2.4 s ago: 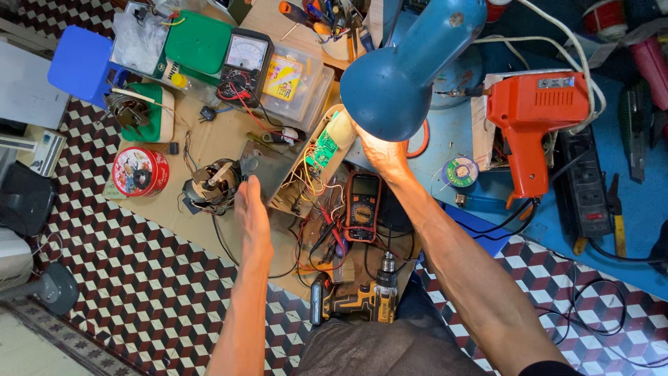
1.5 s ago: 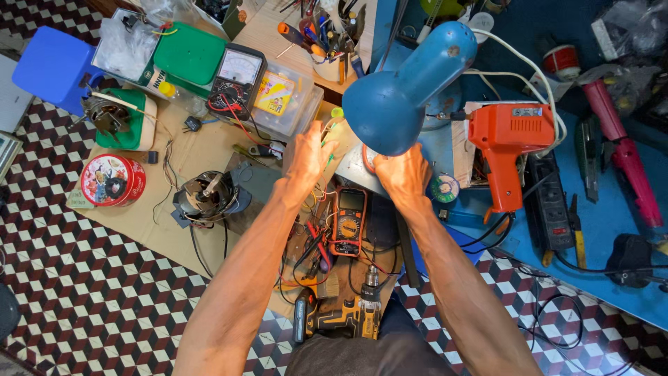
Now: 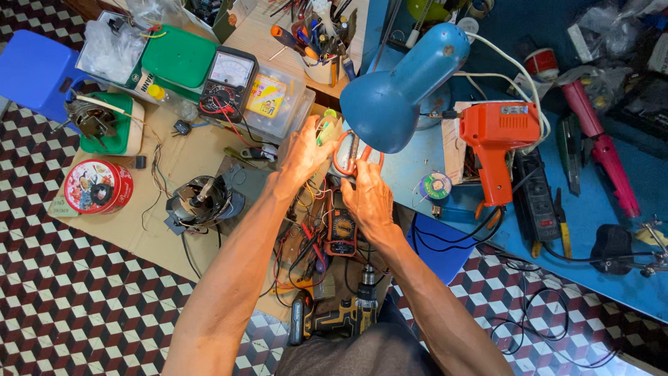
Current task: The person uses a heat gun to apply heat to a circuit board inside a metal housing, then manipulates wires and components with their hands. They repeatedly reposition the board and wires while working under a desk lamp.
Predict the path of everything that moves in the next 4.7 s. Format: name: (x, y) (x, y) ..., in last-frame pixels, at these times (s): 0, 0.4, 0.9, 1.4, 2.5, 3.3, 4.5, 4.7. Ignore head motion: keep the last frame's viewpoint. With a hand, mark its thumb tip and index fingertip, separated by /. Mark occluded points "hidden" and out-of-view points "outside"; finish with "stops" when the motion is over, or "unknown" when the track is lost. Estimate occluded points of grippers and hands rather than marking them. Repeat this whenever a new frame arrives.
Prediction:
grey fan housing with wiring: (316, 157) (308, 167) stops
green circuit board: (323, 131) (315, 156) stops
left hand: (342, 139)/(322, 110) (315, 124)/(290, 106) (297, 242)/(301, 234) (317, 229)/(321, 224) (334, 224)/(328, 210) (326, 223)/(321, 220) (315, 224)/(312, 215) (319, 203)/(320, 194)
right hand: (345, 180)/(357, 166) (366, 195)/(371, 188) (328, 215)/(322, 219) (338, 218)/(331, 222) (340, 216)/(336, 220) (341, 213)/(331, 218) (308, 209)/(307, 185) (300, 224)/(298, 204)

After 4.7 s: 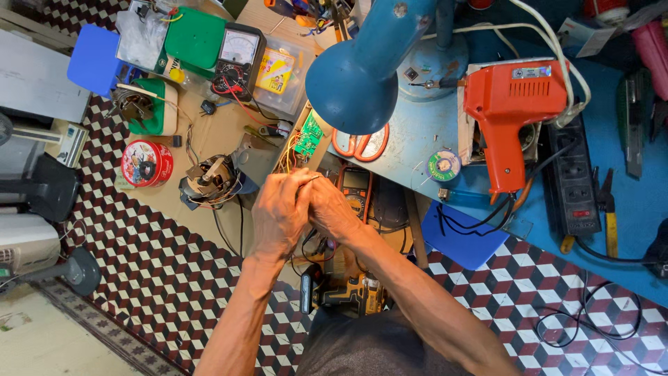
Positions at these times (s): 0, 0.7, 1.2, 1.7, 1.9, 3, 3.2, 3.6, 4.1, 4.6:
grey fan housing with wiring: (301, 144) (299, 148) (290, 156) (282, 167) (283, 168) (235, 192) (245, 199) (255, 196) (264, 203) (269, 211)
fan motor with round end plate: (212, 181) (212, 181) (206, 182) (202, 186) (204, 185) (178, 177) (184, 189) (190, 190) (190, 196) (191, 196)
green circuit board: (308, 136) (307, 135) (298, 143) (295, 157) (294, 159) (237, 189) (247, 198) (255, 192) (267, 198) (274, 204)
left hand: (308, 185)/(308, 176) (261, 212)/(269, 211) (287, 211)/(294, 209) (277, 211)/(278, 209) (270, 211)/(272, 208) (196, 205)/(193, 186) (217, 223)/(203, 204) (230, 221)/(214, 200) (242, 220)/(226, 202) (247, 243)/(256, 229)
right hand: (299, 204)/(296, 184) (315, 154)/(315, 155) (338, 151)/(325, 155) (338, 161)/(327, 161) (336, 158)/(324, 159) (277, 198)/(269, 192) (290, 200)/(283, 194) (293, 198)/(286, 196) (305, 192)/(303, 183) (299, 198)/(303, 184)

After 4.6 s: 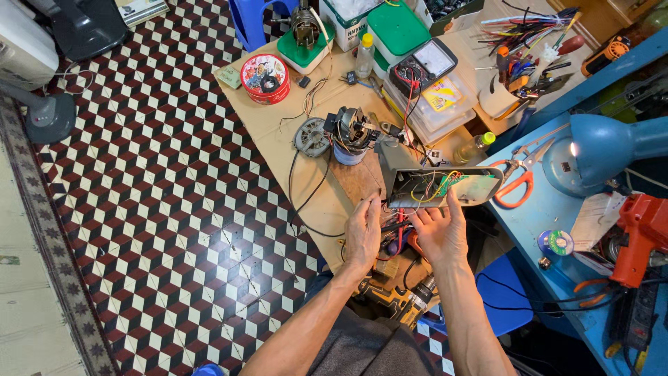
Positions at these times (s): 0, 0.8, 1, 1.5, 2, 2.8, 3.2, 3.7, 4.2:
grey fan housing with wiring: (438, 187) (432, 196) (432, 197) (427, 196) (429, 199) (428, 199) (428, 199) (426, 199) (432, 187)
green circuit board: (448, 185) (440, 194) (440, 195) (435, 195) (439, 197) (443, 192) (444, 192) (443, 192) (451, 182)
left hand: (377, 200)/(377, 194) (384, 208)/(385, 198) (377, 203)/(379, 196) (371, 193)/(363, 181) (360, 141)/(360, 121) (354, 138)/(358, 123) stops
right hand: (452, 194)/(437, 186) (452, 207)/(421, 200) (452, 207)/(420, 200) (450, 207)/(418, 201) (453, 209)/(421, 201) (435, 197)/(418, 200) (430, 192)/(416, 199) (430, 191)/(414, 198) (440, 178)/(416, 184)

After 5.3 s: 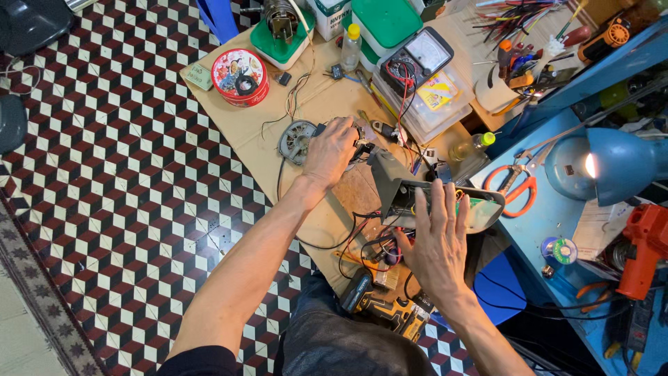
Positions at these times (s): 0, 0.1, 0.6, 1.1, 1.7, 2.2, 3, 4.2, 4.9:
grey fan housing with wiring: (438, 204) (442, 203) (446, 180) (448, 174) (451, 179) (451, 179) (451, 179) (451, 147) (456, 150)
green circuit board: (470, 204) (471, 204) hidden hidden (455, 182) (455, 182) (459, 185) (466, 152) (471, 155)
left hand: (354, 150)/(353, 137) (354, 149)/(353, 134) (354, 151)/(355, 136) (355, 153)/(353, 137) (384, 221)/(380, 204) (411, 221)/(409, 207) (455, 180)/(461, 171) (459, 166)/(456, 161) (457, 168)/(456, 162)
right hand: (398, 231)/(422, 190) (402, 227)/(416, 178) (414, 200)/(435, 141) (400, 194)/(439, 128) (492, 250)/(493, 239) (466, 240)/(458, 232) (471, 203)/(473, 206) (499, 157)/(497, 160) (489, 175)/(521, 162)

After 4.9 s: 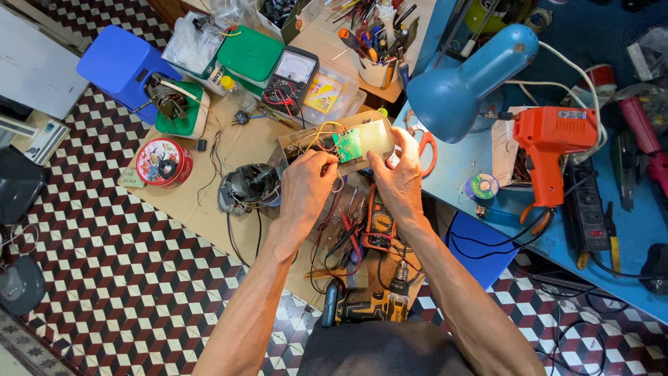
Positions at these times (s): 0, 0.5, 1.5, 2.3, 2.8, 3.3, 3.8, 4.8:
left hand: (334, 164)/(333, 159) (341, 165)/(341, 150) (341, 158)/(342, 146) (335, 168)/(335, 158) (328, 175)/(327, 155) (339, 167)/(333, 160) (335, 169)/(330, 165) (340, 168)/(336, 170)
right hand: (370, 155)/(393, 129) (383, 153)/(381, 155) (387, 144)/(384, 150) (388, 142)/(384, 147) (367, 154)/(369, 149) (362, 162)/(361, 154) (364, 158)/(359, 152) (359, 175)/(353, 160)

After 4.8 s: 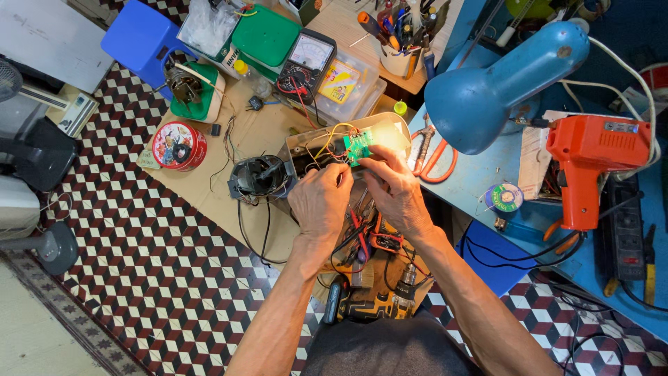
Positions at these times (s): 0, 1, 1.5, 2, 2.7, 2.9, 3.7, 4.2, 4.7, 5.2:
orange-handled scissors: (432, 146) (432, 146) (432, 146) (432, 146) (432, 146) (432, 146) (433, 156) (436, 172) (424, 152) (418, 141)
left hand: (349, 170)/(344, 172) (344, 169)/(340, 165) (346, 167)/(340, 167) (343, 163)/(337, 164) (342, 162)/(338, 162) (343, 162)/(338, 162) (375, 183)/(383, 159) (377, 179)/(386, 158) (380, 180)/(387, 151) (383, 177)/(388, 152)
right hand: (368, 178)/(362, 163) (366, 182)/(354, 160) (386, 160)/(380, 146) (391, 169)/(389, 152) (385, 232)/(382, 219) (397, 201)/(401, 189) (434, 166)/(464, 149) (435, 205)/(453, 178) (445, 165)/(440, 136) (429, 166)/(426, 132)

